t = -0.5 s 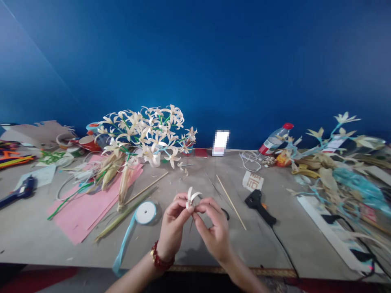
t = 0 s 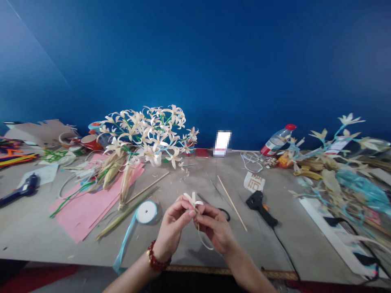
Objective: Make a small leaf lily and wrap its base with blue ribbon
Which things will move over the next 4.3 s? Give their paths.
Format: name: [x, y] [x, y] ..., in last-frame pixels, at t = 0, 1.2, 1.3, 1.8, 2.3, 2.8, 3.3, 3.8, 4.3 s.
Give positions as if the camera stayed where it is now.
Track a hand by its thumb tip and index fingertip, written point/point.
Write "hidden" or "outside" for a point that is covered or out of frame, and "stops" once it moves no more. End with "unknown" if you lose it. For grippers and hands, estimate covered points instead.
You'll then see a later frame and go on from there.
black hot glue gun: [259, 206] [260, 201] [262, 203] [262, 203] [279, 205] [302, 208] [220, 239] [214, 235] [214, 234]
small printed card: [254, 182] [254, 182] [254, 182] [256, 180] [253, 183] [241, 188] stops
right hand: [196, 215]/[200, 220] [256, 206]/[259, 198] [260, 210]/[265, 200] [263, 213]/[264, 208] [276, 208]/[265, 211] [291, 210]/[285, 207] [219, 242]/[216, 230] [218, 240]/[213, 227] [217, 240]/[211, 227]

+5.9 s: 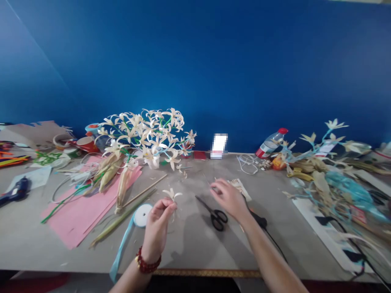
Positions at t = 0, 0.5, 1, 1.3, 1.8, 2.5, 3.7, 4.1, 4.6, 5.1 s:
small corn-husk lily flower: [172, 196] [168, 197] [168, 195] [177, 194] [188, 198] [191, 199] [192, 200] stops
small corn-husk petal: hidden hidden [185, 178] [190, 190] [191, 198] [193, 201] [195, 199] stops
left hand: [173, 204]/[172, 207] [168, 204]/[167, 207] [169, 202]/[168, 206] [177, 200]/[176, 204] [190, 203]/[188, 206] [194, 205]/[191, 210] [193, 205]/[192, 210] [193, 206]/[193, 211] stops
right hand: [215, 190]/[212, 188] [188, 181]/[188, 178] [185, 175]/[185, 176] [193, 187]/[194, 188] [196, 200]/[194, 201] [198, 202]/[195, 200] [200, 203]/[196, 193] [200, 203]/[197, 195] [200, 204]/[197, 195] [201, 204]/[200, 193]

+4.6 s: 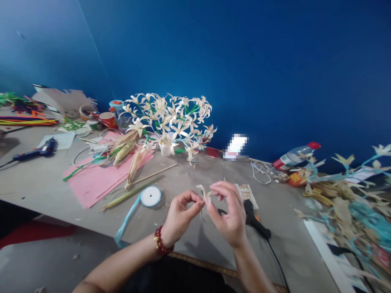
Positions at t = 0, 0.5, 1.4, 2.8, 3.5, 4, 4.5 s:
small corn-husk lily flower: [204, 195] [206, 195] [203, 204] [183, 190] [190, 194] [207, 195] [207, 196]
black hot glue gun: [254, 219] [254, 219] [254, 219] [254, 216] [268, 213] [269, 232] [237, 223]
left hand: [204, 200]/[201, 204] [206, 203]/[203, 206] [205, 206]/[204, 211] [185, 196]/[185, 197] [191, 200]/[190, 201] [206, 203]/[204, 206] [209, 204]/[207, 205]
right hand: [212, 198]/[212, 189] [213, 199]/[215, 189] [233, 209]/[227, 203] [259, 225]/[260, 209] [269, 223]/[267, 215] [254, 233]/[244, 235] [226, 228]/[224, 223]

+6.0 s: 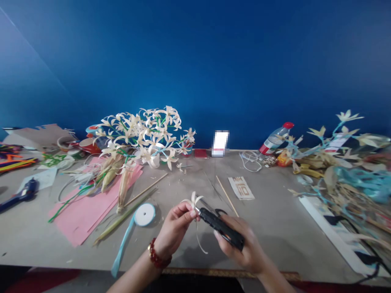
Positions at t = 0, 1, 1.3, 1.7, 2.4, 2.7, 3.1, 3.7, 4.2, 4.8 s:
small corn-husk lily flower: [194, 203] [194, 202] [194, 202] [185, 203] [150, 199] [157, 195] [182, 197] [187, 206] [189, 207] [193, 208]
black hot glue gun: [221, 227] [221, 229] [237, 229] [247, 200] [246, 207] stops
small corn-husk petal: hidden hidden hidden hidden [185, 171] [189, 174] [201, 207] [202, 214] [204, 215] [196, 206]
left hand: [196, 212]/[194, 213] [196, 211]/[194, 213] [195, 212]/[193, 214] [186, 211]/[186, 215] [151, 206]/[153, 211] [160, 203]/[161, 208] [183, 206]/[183, 210] [190, 216]/[189, 220] [193, 217]/[192, 222] [197, 219]/[197, 225]
right hand: [220, 233]/[216, 229] [219, 234]/[216, 231] [226, 228]/[224, 227] [250, 206]/[252, 201] [184, 168]/[184, 164] [191, 172]/[191, 173] [203, 204]/[208, 207] [206, 214]/[204, 215] [207, 214]/[208, 212] [203, 210]/[200, 210]

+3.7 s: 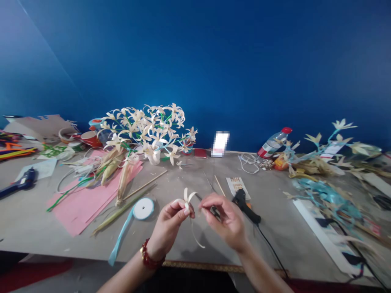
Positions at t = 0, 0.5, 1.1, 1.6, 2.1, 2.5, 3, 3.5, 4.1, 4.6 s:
small corn-husk lily flower: [187, 200] [189, 201] [193, 201] [193, 202] [193, 201] [193, 202] [193, 202] [192, 216] [195, 222] [196, 222]
small corn-husk petal: [201, 208] [203, 209] [196, 200] [196, 200] [196, 201] [196, 201] [196, 201] hidden hidden hidden
left hand: [189, 209]/[189, 213] [192, 211]/[191, 215] [196, 212]/[196, 218] [197, 212]/[197, 218] [197, 214]/[196, 220] [196, 214]/[196, 221] [195, 214]/[195, 222] [193, 218]/[194, 222] [194, 219]/[197, 226] [195, 221]/[202, 223]
right hand: [205, 208]/[204, 208] [206, 208]/[207, 206] [202, 204]/[201, 203] [201, 204]/[198, 204] [202, 204]/[198, 205] [202, 205]/[197, 206] [203, 206]/[200, 202] [204, 218]/[201, 219] [202, 221]/[198, 223] [203, 222]/[199, 221]

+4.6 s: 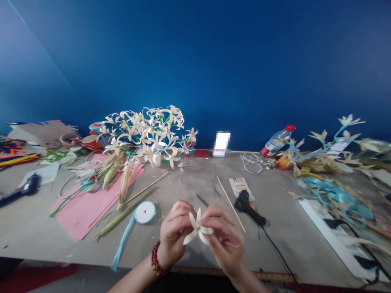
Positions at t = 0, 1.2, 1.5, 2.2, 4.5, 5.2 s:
small corn-husk lily flower: [198, 227] [196, 225] [192, 222] [179, 213] [169, 203] [173, 199]
left hand: [196, 226]/[204, 229] [198, 225]/[204, 230] [194, 224]/[198, 228] [181, 215]/[183, 222] [170, 207]/[172, 207] [174, 205]/[176, 207]
right hand: [205, 227]/[201, 227] [216, 217]/[210, 213] [218, 209]/[220, 210] [270, 205]/[274, 213] [326, 217]/[323, 219] [201, 202]/[199, 201]

